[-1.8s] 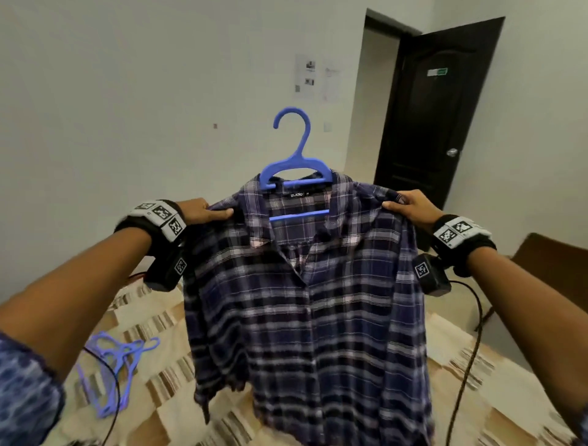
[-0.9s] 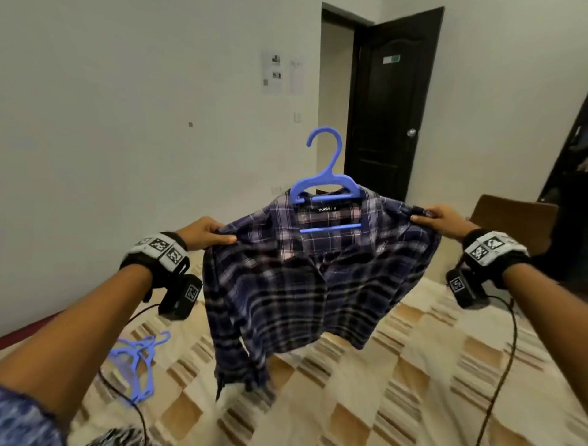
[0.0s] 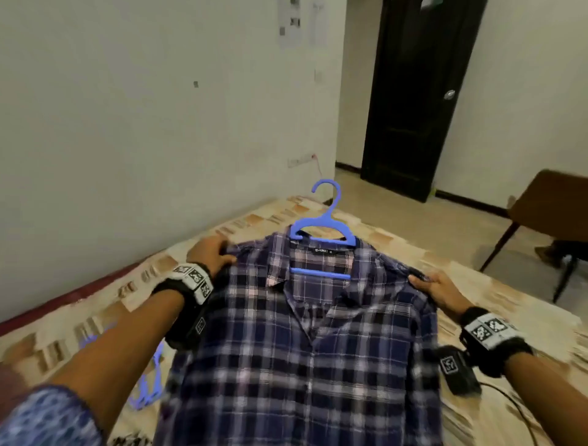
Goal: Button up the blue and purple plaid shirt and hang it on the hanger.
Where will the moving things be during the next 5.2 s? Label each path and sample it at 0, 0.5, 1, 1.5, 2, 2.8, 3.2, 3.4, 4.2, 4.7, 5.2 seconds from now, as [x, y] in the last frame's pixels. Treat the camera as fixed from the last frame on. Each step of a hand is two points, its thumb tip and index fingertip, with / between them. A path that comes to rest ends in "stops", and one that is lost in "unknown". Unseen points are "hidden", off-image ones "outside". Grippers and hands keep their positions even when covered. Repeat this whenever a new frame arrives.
blue and purple plaid shirt: [308, 368] [315, 402] [311, 412] [319, 411] [325, 404] [335, 398] [339, 394] [347, 392] [353, 391] [325, 392] [349, 387]
blue plastic hanger: [323, 223] [339, 300] stops
left hand: [233, 257]/[228, 249] [359, 407]/[328, 375] [365, 426]/[327, 388] [366, 440]/[336, 402] outside/[374, 437] outside outside outside/[408, 428] [423, 440]/[421, 415] [436, 418]/[435, 406] [439, 441]/[433, 408]
right hand: [407, 285]/[424, 296] [393, 312]/[399, 318] [408, 349]/[408, 360] outside outside outside outside outside outside [490, 437]/[492, 422] outside

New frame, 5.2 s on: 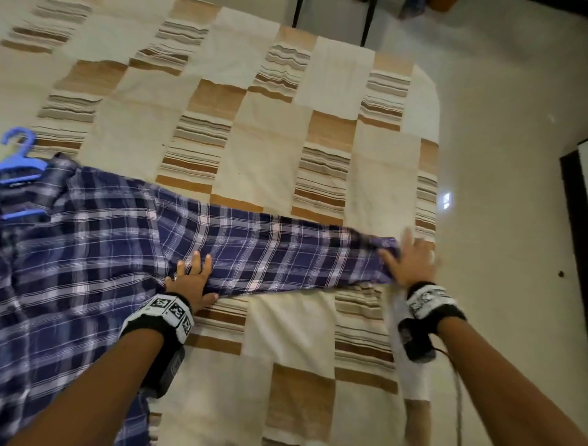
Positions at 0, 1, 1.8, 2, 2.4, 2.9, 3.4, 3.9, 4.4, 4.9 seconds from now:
blue and purple plaid shirt: [69, 303] [76, 310] [69, 308] [61, 311] [55, 299] stops
left hand: [217, 296]/[209, 256] [257, 289]/[246, 248] [228, 286]/[240, 247] [228, 303]/[233, 257] [252, 287]/[244, 239] [253, 294]/[246, 239] [216, 264]/[223, 219] [188, 262]/[194, 196] [192, 264]/[178, 221] [169, 371]/[106, 331]
right hand: [383, 246]/[406, 231] [400, 220]/[405, 232] [406, 271]/[409, 256] [394, 292]/[399, 275] [301, 260]/[318, 220] [360, 261]/[375, 237] [241, 254]/[259, 223] [304, 248]/[330, 219] [296, 253]/[330, 221] [159, 292]/[178, 254]

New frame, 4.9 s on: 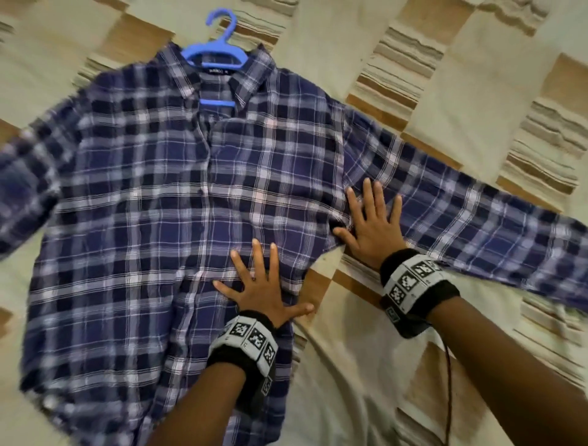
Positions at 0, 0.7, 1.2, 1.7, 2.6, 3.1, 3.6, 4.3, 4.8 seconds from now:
blue and purple plaid shirt: [188, 244] [188, 244] [196, 247] [194, 237] [196, 268] [204, 289] [200, 299] [198, 310] [209, 298]
left hand: [318, 304]/[270, 243] [300, 301]/[270, 250] [261, 380]/[257, 371] [223, 382]/[200, 331] [287, 436]/[282, 422] outside/[316, 430] [306, 445]/[307, 414] [279, 427]/[277, 405] [374, 282]/[371, 249]
right hand: [337, 223]/[348, 189] [343, 226]/[355, 191] [340, 247]/[336, 239] [337, 242]/[327, 235] [378, 262]/[365, 255] [316, 363]/[325, 365] [342, 401]/[357, 408] [349, 412]/[375, 421] [564, 285]/outside

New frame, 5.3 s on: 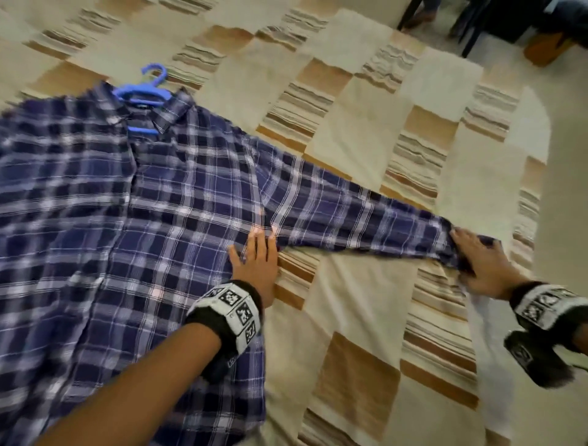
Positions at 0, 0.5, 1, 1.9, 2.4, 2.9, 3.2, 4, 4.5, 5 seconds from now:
blue and purple plaid shirt: [115, 253] [157, 226] [177, 215] [164, 216] [179, 211] stops
left hand: [266, 286]/[268, 233] [317, 233]/[304, 188] [321, 240]/[312, 179] [296, 189]/[289, 158] [288, 184]/[278, 151] [296, 243]/[294, 185] [297, 243]/[294, 184] [181, 286]/[157, 221] [180, 283]/[152, 231] [142, 370]/[128, 319]
right hand: [453, 278]/[455, 234] [471, 233]/[479, 230] [495, 217]/[496, 247] [490, 227]/[510, 208] [479, 206]/[489, 191] [347, 236]/[366, 200] [437, 236]/[460, 218] [203, 246]/[220, 214] [226, 248]/[249, 222] [149, 328]/[169, 279]

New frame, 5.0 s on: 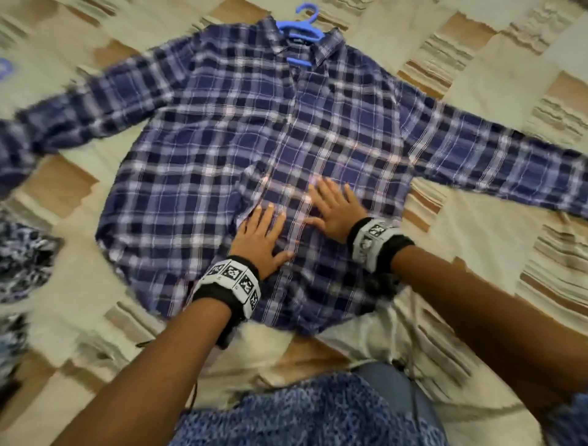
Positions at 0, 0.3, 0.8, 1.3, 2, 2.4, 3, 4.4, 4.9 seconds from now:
blue and purple plaid shirt: [266, 175] [270, 174] [267, 181] [275, 189] [275, 186] [270, 174] [274, 184] [271, 182] [271, 188]
left hand: [291, 250]/[282, 210] [266, 299]/[275, 257] [223, 300]/[230, 269] [232, 319]/[247, 313] [298, 322]/[317, 301] [304, 275]/[304, 269] [324, 330]/[324, 312] [285, 351]/[276, 312] [233, 323]/[235, 309]
right hand: [305, 217]/[313, 188] [381, 261]/[379, 227] [384, 296]/[376, 283] [419, 308]/[419, 305] [416, 312]/[411, 300] [432, 273]/[424, 272] [432, 304]/[429, 308] [327, 311]/[325, 312] [330, 349]/[338, 340]

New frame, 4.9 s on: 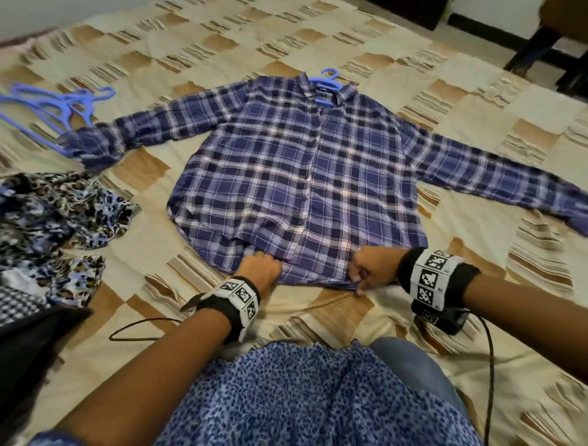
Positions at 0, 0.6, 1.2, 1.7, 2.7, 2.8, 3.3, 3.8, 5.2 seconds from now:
left hand: [273, 276]/[274, 268] [245, 281]/[244, 255] [237, 256]/[232, 256] [203, 243]/[181, 256] [148, 198]/[139, 199] [153, 201]/[145, 205] [209, 231]/[202, 206] [221, 244]/[225, 243] [160, 201]/[151, 205]
right hand: [356, 293]/[363, 286] [319, 275]/[338, 270] [272, 292]/[282, 271] [286, 290]/[291, 293] [279, 264]/[286, 262] [280, 267]/[287, 263] [295, 274]/[291, 254] [304, 272]/[303, 272] [423, 274]/[417, 267]

